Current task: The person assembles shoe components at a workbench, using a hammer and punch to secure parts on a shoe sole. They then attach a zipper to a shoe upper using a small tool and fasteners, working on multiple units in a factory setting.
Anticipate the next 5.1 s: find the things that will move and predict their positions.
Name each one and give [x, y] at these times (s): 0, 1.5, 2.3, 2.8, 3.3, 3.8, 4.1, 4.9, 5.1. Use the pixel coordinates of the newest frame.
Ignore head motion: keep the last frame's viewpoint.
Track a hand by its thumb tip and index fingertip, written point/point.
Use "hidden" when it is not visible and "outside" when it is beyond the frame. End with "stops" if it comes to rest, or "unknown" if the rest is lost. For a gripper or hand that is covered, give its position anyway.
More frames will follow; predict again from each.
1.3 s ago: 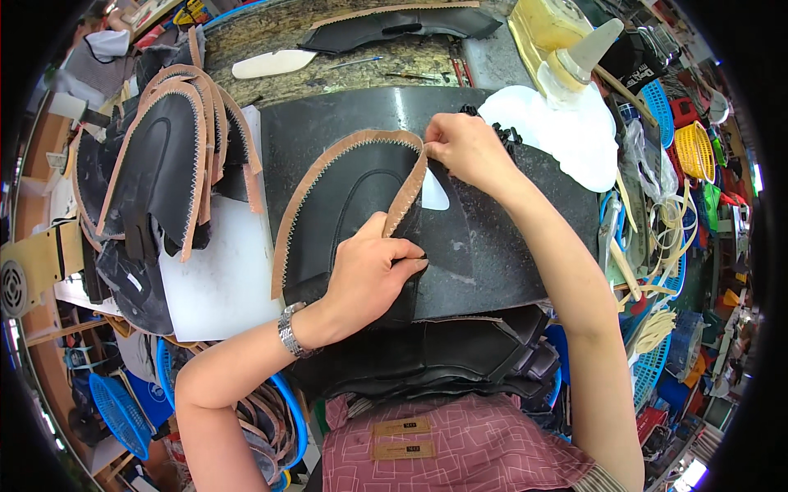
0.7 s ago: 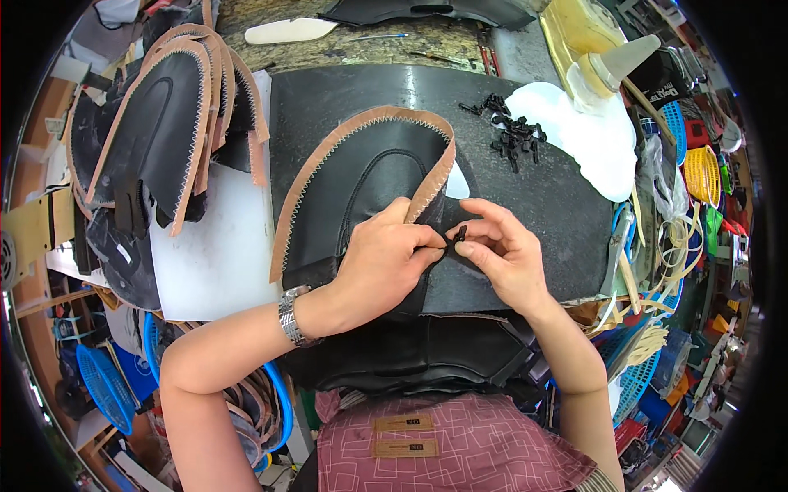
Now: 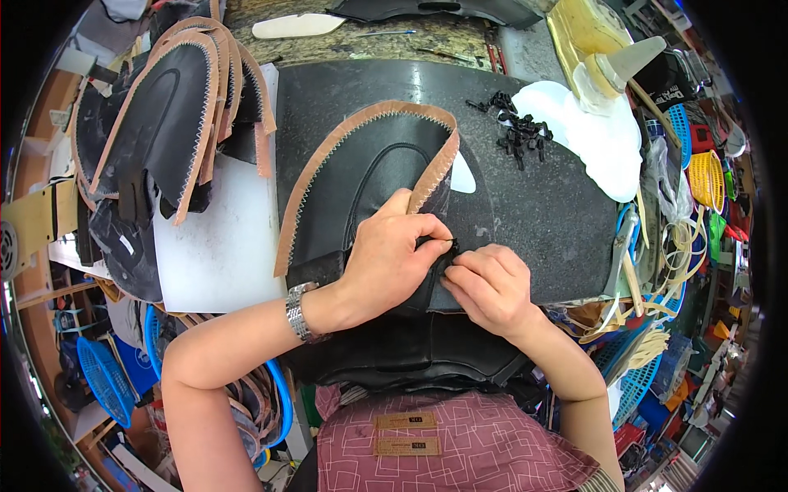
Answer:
black shoe vamp with tan trim: [367, 184] [369, 178] [373, 169] [378, 168] [377, 167] [373, 172] [369, 172] [369, 176] [364, 177]
black zipper slider: [453, 250] [454, 253] [446, 236] [447, 240] [453, 237] [458, 239] [455, 233] [449, 248] [433, 278]
black leather shoe side panel: [419, 344] [509, 266] [526, 302] [514, 311] [513, 307] [511, 311] [511, 309] [510, 298] [502, 292]
left hand: [437, 246]/[439, 237] [451, 257]/[449, 253] [445, 216]/[446, 222] [453, 217]/[451, 220] [451, 227]/[447, 229] [447, 238]/[447, 229] [445, 226]/[439, 223] [450, 233]/[439, 225] [445, 225]/[437, 217]
right hand: [455, 274]/[459, 264] [516, 265]/[550, 223] [487, 268]/[494, 251] [468, 274]/[468, 256] [467, 262]/[471, 248] [464, 256]/[468, 245] [467, 255]/[468, 241] [463, 265]/[459, 249] [449, 301]/[447, 292]

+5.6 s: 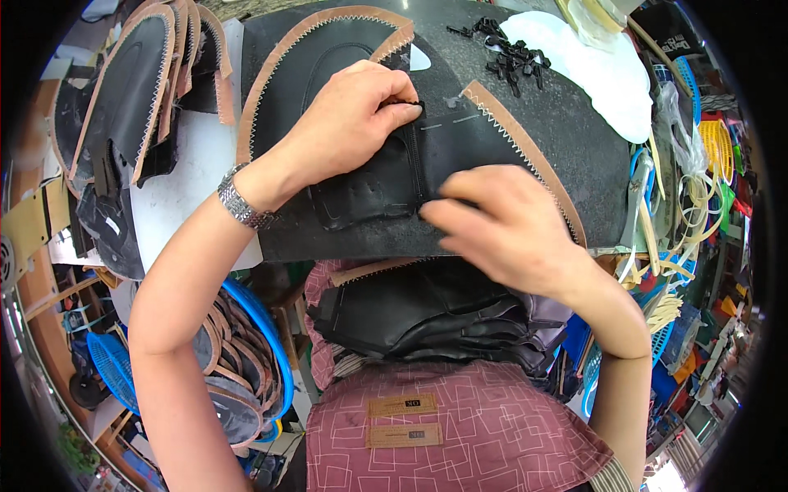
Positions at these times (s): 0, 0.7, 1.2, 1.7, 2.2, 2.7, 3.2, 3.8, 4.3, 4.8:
black shoe vamp with tan trim: [326, 117] [354, 110] outside outside stops
black leather shoe side panel: [511, 197] [513, 210] [531, 65] outside stops
black shoe vamp with tan trim: [121, 105] [121, 105] [121, 105] [146, 112] [184, 67] [378, 162] [368, 154] [361, 156] [354, 153] [352, 158]
left hand: [414, 110]/[404, 101] [323, 76]/[305, 44] outside [138, 78]/[120, 53] [114, 46]/[152, 36] [480, 209]/[453, 196] [460, 212]/[444, 212] [370, 186]/[362, 192] [427, 222]/[441, 189] [430, 233]/[417, 223]
right hand: [463, 221]/[449, 199] [532, 206]/[560, 146] [593, 101]/[593, 62] outside [360, 43]/[332, 18] [484, 242]/[477, 159] [467, 221]/[461, 168] [434, 212]/[435, 189] [450, 214]/[451, 208] [468, 46]/[466, 35]

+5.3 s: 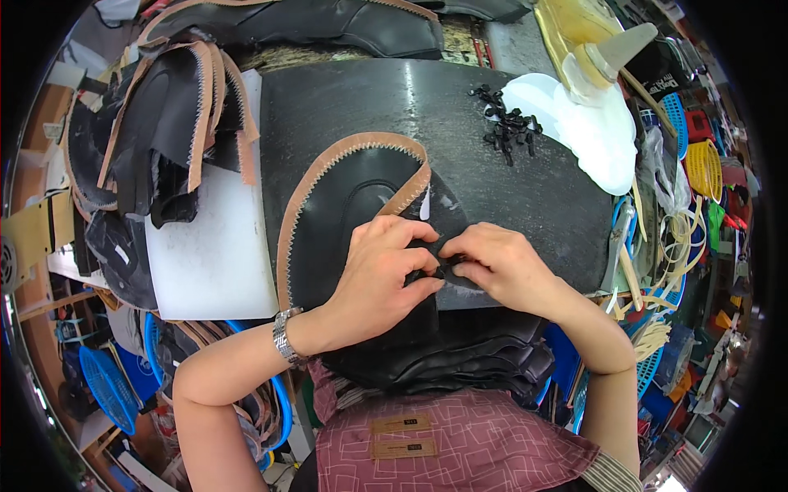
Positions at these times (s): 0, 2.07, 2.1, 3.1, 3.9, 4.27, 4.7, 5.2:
black shoe vamp with tan trim: [359, 219] [356, 227] [359, 228] [377, 216] [371, 217] [380, 230] [361, 225] [362, 234]
black zipper slider: [446, 261] [439, 266] [440, 267] hidden hidden hidden hidden [442, 276]
black leather shoe side panel: [474, 7] [474, 7] [474, 7] [451, 7] outside [559, 257] [527, 287] [515, 294]
left hand: [434, 288]/[427, 275] [428, 278]/[425, 268] [428, 283]/[425, 271] [420, 292]/[427, 283] [405, 285]/[411, 276] [399, 296]/[411, 279] [427, 281]/[431, 274] [431, 271]/[437, 265]
right hand: [462, 271]/[450, 254] [440, 282]/[447, 276] [441, 282]/[448, 277] [397, 28]/outside outside [538, 259]/[555, 214] [463, 246]/[452, 184] [471, 276]/[466, 253]

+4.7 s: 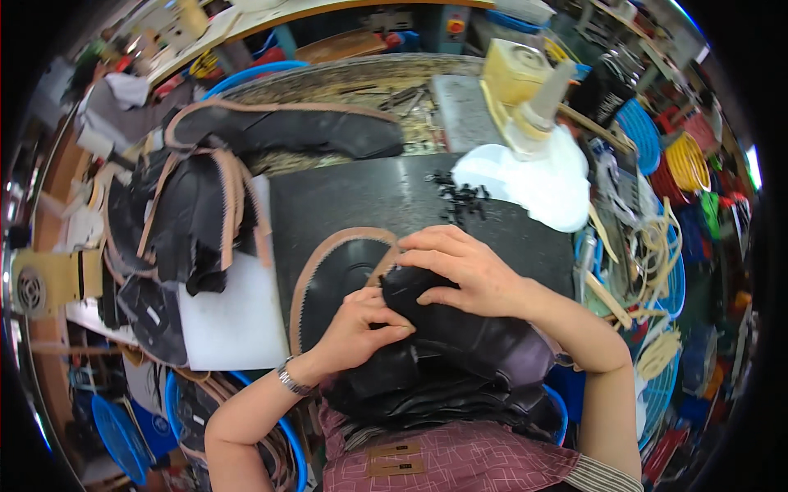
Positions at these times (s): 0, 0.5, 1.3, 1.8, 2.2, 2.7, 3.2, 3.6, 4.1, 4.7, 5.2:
black shoe vamp with tan trim: [351, 295] [361, 305] [372, 306] [384, 308] [383, 309] [374, 310] [366, 307] [364, 306] [365, 306] [372, 309] [367, 303]
black zipper slider: hidden [426, 332] hidden hidden hidden [443, 346] [427, 339] [425, 344] [426, 339] [440, 339] [437, 347]
black leather shoe side panel: [468, 322] [473, 333] [477, 336] [474, 336] [481, 342] [488, 339] [487, 355] [487, 356] [487, 356] [492, 348] [492, 337]
left hand: [405, 334]/[409, 328] [406, 325]/[411, 320] [432, 343]/[433, 343] [443, 345]/[444, 345] [440, 344]/[442, 345] [423, 337]/[427, 333] [421, 323]/[420, 326] [419, 327]/[415, 328] [423, 330]/[413, 333] [428, 331]/[420, 334] [424, 320]/[414, 322]
right hand: [426, 302]/[407, 257] [438, 324]/[434, 309] [430, 318]/[421, 309] [440, 317]/[435, 308] [443, 322]/[443, 306] [443, 319]/[445, 308] [439, 348]/[439, 338] [436, 344]/[435, 334] [433, 329]/[434, 323] [443, 347]/[436, 341] [442, 348]/[437, 342]

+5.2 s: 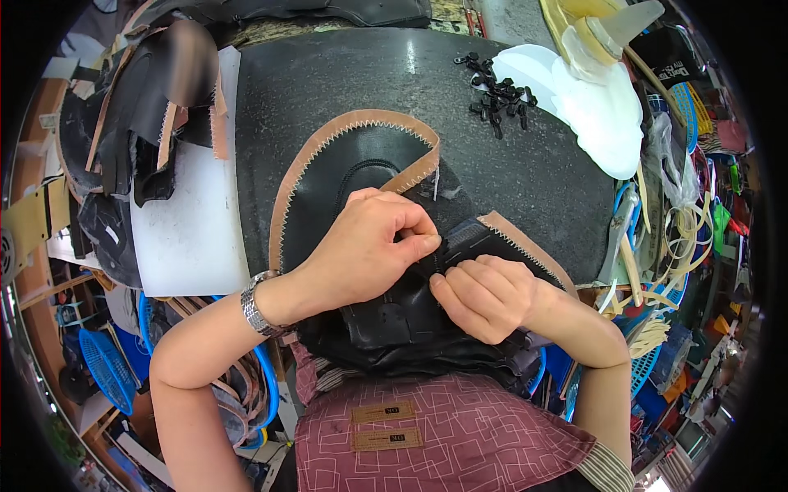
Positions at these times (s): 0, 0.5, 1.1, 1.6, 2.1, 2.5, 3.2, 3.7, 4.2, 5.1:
black shoe vamp with tan trim: [357, 207] [350, 188] [344, 197] [152, 10] [199, 2] stops
black zipper slider: [436, 276] [440, 310] [338, 105] outside outside stops
black leather shoe side panel: [505, 277] [503, 265] [484, 264] outside outside stops
black shoe vamp with tan trim: [138, 105] [138, 105] [138, 105] [138, 105] [123, 110] [357, 211] [342, 203] [331, 198] [365, 196] [366, 188]
left hand: [431, 244]/[416, 245] [431, 218]/[421, 212] [306, 141]/[286, 105] unknown
right hand: [448, 286]/[444, 277] [452, 313]/[453, 308] [495, 279]/[528, 211] unknown

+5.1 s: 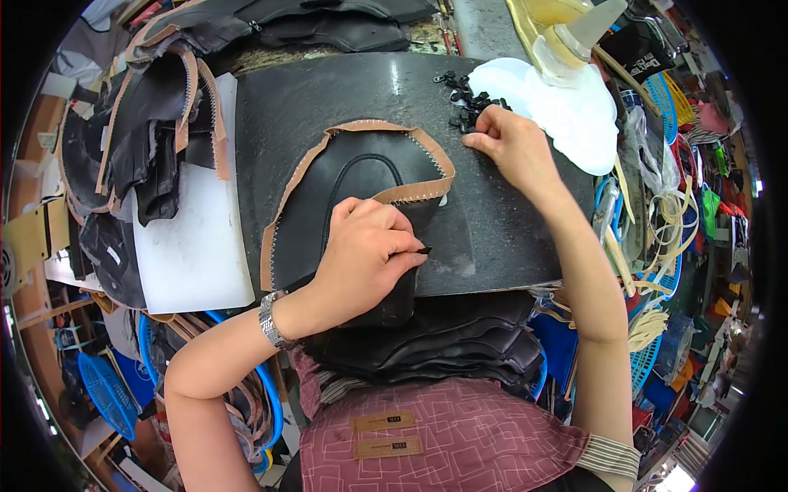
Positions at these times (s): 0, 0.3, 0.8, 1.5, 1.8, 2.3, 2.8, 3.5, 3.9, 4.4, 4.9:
black shoe vamp with tan trim: [357, 203] [354, 202] [352, 206] [355, 207] [352, 205] [343, 200] [342, 199] [347, 210] [348, 208] [352, 209] [359, 209]
black zipper slider: [468, 133] [453, 236] [432, 253] [431, 257] [426, 256] [420, 256] [413, 255] [415, 244] [417, 237] [419, 242] [417, 248]
black leather shoe side panel: [431, 326] [431, 326] [431, 326] [431, 326] [407, 335] [556, 207] [512, 241] [491, 280] [485, 285] [489, 287] [490, 291]
left hand: [416, 261]/[416, 255] [413, 257]/[412, 251] [414, 256]/[413, 251] [415, 256]/[414, 250] [427, 256]/[423, 250] [411, 253]/[413, 245] [404, 243]/[405, 238] [422, 265]/[422, 256] [411, 222]/[414, 223] [414, 233]/[414, 233] [413, 240]/[412, 240]
right hand: [469, 140]/[486, 135] [459, 224]/[452, 211] [440, 257]/[431, 242] [439, 261]/[437, 248] [427, 323]/[433, 302] [559, 290]/[560, 257] [462, 224]/[465, 177] [445, 250]/[448, 229] [452, 273]/[456, 259] [448, 271]/[450, 259] [447, 267]/[448, 260]

